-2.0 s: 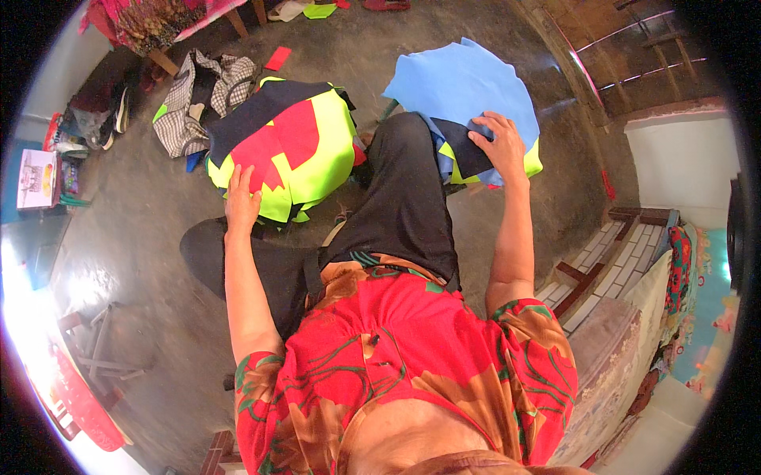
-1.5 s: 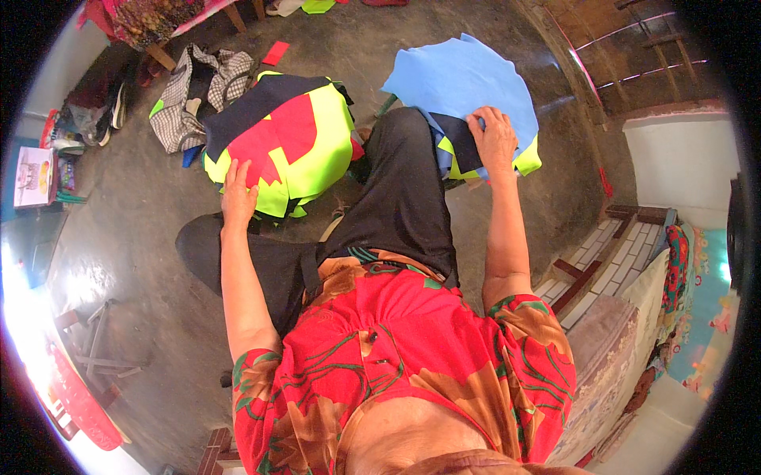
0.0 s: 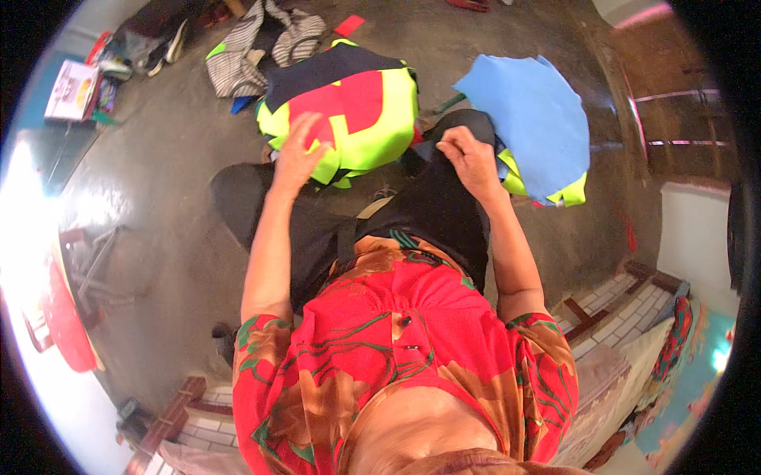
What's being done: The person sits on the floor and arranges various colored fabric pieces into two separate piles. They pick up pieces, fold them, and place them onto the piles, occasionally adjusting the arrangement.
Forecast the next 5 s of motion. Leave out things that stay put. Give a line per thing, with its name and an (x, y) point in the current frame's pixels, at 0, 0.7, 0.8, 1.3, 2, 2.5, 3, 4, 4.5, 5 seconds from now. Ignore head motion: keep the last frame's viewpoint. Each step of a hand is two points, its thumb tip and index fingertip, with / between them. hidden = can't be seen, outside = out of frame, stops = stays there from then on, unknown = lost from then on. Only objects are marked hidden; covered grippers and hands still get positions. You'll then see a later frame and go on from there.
small dark navy fabric piece: (438, 152) (360, 167) (357, 165) (341, 153) (350, 151) stops
large light blue fabric piece: (533, 119) (533, 119) (533, 119) (533, 119) (533, 119) (533, 119) (533, 119) (534, 113) (530, 96) (532, 93)
left hand: (329, 148)/(319, 118) (348, 169)/(345, 165) (343, 167)/(340, 165) (322, 154)/(308, 147) (337, 163)/(338, 148) (334, 165)/(336, 143) (331, 164)/(334, 142) (330, 160)/(330, 147) stops
right hand: (439, 145)/(448, 140) (384, 165)/(379, 151) (384, 158)/(379, 143) (377, 152)/(370, 144) (373, 169)/(366, 152) (369, 173)/(361, 156) (407, 155)/(405, 137) (511, 144)/(516, 141) (544, 124)/(543, 126) (550, 117)/(548, 118)

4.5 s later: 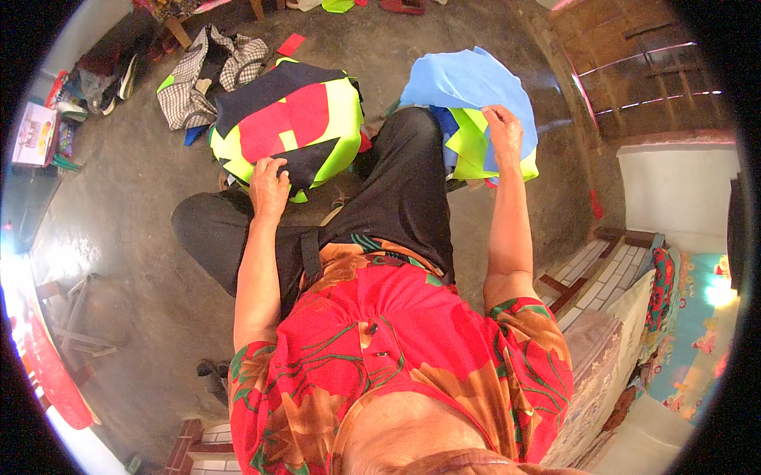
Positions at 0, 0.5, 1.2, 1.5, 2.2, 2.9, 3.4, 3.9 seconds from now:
large light blue fabric piece: (470, 85) (471, 82) (434, 55) (352, 141) (313, 104) (293, 123) stops
left hand: (285, 175)/(282, 162) (284, 174)/(282, 163) (296, 148)/(278, 131) (340, 92)/(325, 56) (216, 100)/(222, 77) (237, 187)/(241, 177) (259, 178)/(257, 155) (255, 184)/(256, 156)
right hand: (486, 109)/(485, 111) (491, 101)/(490, 103) outside (330, 70)/(334, 56) (385, 34)/(366, 23) (340, 151)/(335, 148) (329, 164)/(324, 154) (325, 169)/(323, 154)

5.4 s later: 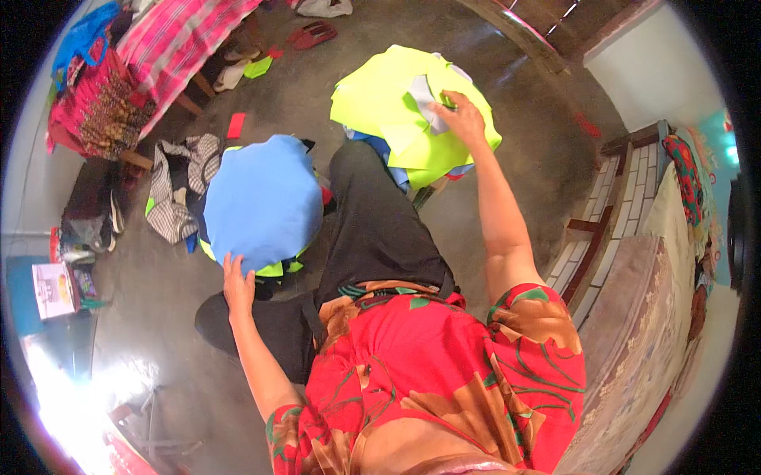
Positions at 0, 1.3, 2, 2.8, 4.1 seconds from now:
neon yellow fabric piece: hidden (335, 168) (313, 257) (218, 242) (205, 234)
light gray fabric piece: (435, 118) (448, 97) stops
left hand: (249, 276)/(239, 260) (248, 261)/(240, 254) (305, 264)/(300, 263) (222, 254)/(212, 250) (214, 243)/(198, 242)
right hand: (432, 107)/(445, 94) (349, 128)/(338, 129) (298, 240)/(301, 242) (299, 212)/(298, 211) (300, 218)/(298, 217)

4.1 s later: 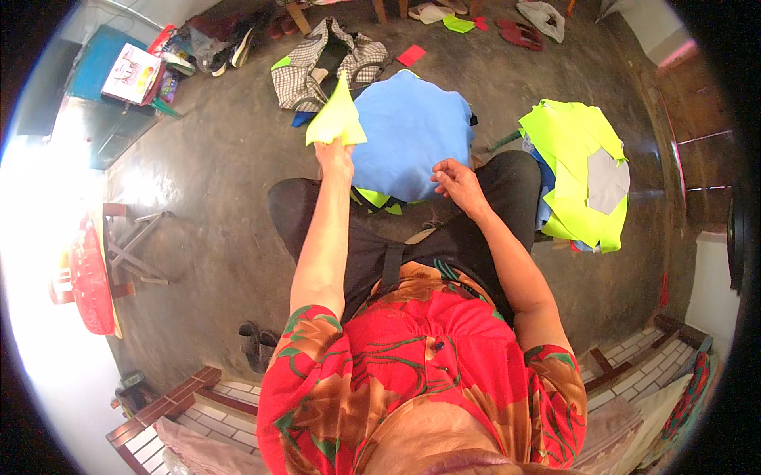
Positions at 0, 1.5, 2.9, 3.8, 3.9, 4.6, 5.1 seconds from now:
neon yellow fabric piece: (337, 119) (346, 136) stops
light gray fabric piece: (604, 179) (602, 170) (604, 172) (633, 180) (623, 165) (406, 93) (395, 122)
light gray fabric piece: (616, 186) (618, 185) (621, 183) (638, 187) (627, 172) (389, 103) (393, 138)
left hand: (340, 132)/(324, 121) (380, 186)/(378, 181) (381, 185)/(381, 181) (384, 183)/(385, 179) (386, 184)/(387, 179) (395, 181)/(396, 179) (400, 175)/(402, 176)
right hand: (438, 174)/(435, 172) (588, 189)/(595, 188) (589, 197)/(596, 194) (659, 178)/(656, 170) (653, 159)/(650, 148) (429, 101)/(429, 92) (429, 154)/(428, 149)

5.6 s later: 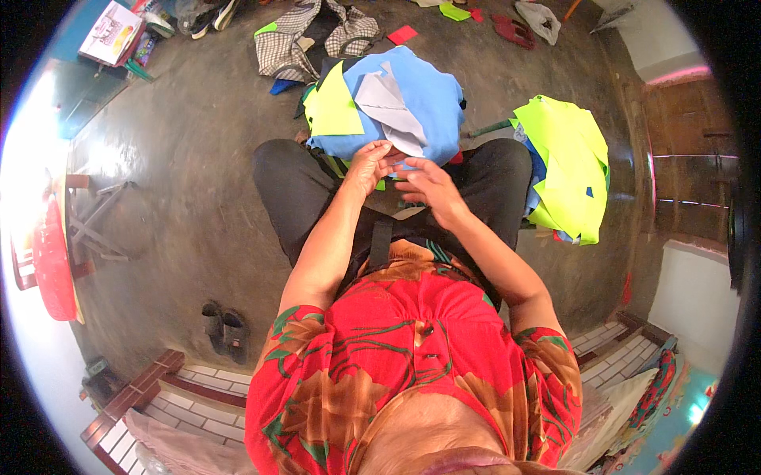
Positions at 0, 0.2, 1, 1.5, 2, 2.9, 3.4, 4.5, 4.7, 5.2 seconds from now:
light gray fabric piece: (386, 103) (389, 107) (389, 111) (382, 103) (440, 51) (410, 111) (410, 111) (410, 111) (410, 111) (410, 87)
light gray fabric piece: (401, 128) (406, 145) (439, 147) (439, 147) (439, 147) (385, 112) (373, 66) (366, 97) stops
left hand: (387, 142)/(389, 143) (386, 143)/(387, 146) (404, 150)/(402, 133) (406, 137)/(402, 132) (437, 59)/(432, 51) (393, 152)/(381, 153) (364, 60)/(354, 67) (387, 153)/(369, 143) (406, 145)/(384, 137) (410, 83)/(408, 78)
right hand: (411, 174)/(406, 162) (479, 168)/(480, 157) (488, 184)/(489, 180) stops

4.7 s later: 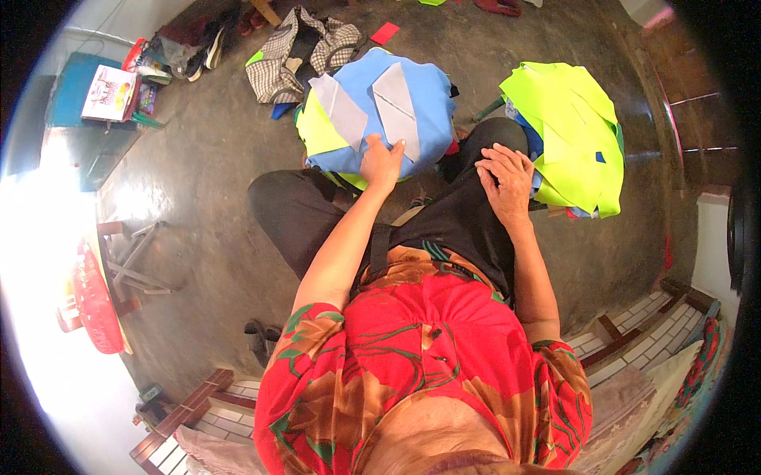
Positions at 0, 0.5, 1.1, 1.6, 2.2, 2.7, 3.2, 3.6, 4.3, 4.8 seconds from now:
light gray fabric piece: (396, 110) (387, 88) (358, 92) (341, 57) (358, 94) (369, 98) stops
left hand: (401, 145)/(378, 142) (385, 84)/(384, 80) (370, 94)/(364, 90) (342, 61)/(335, 49) (375, 111)/(368, 102) (366, 125)/(348, 117) (389, 149)/(382, 127) (333, 348)/(379, 338) (396, 454)/(397, 418) (426, 464)/(479, 433)

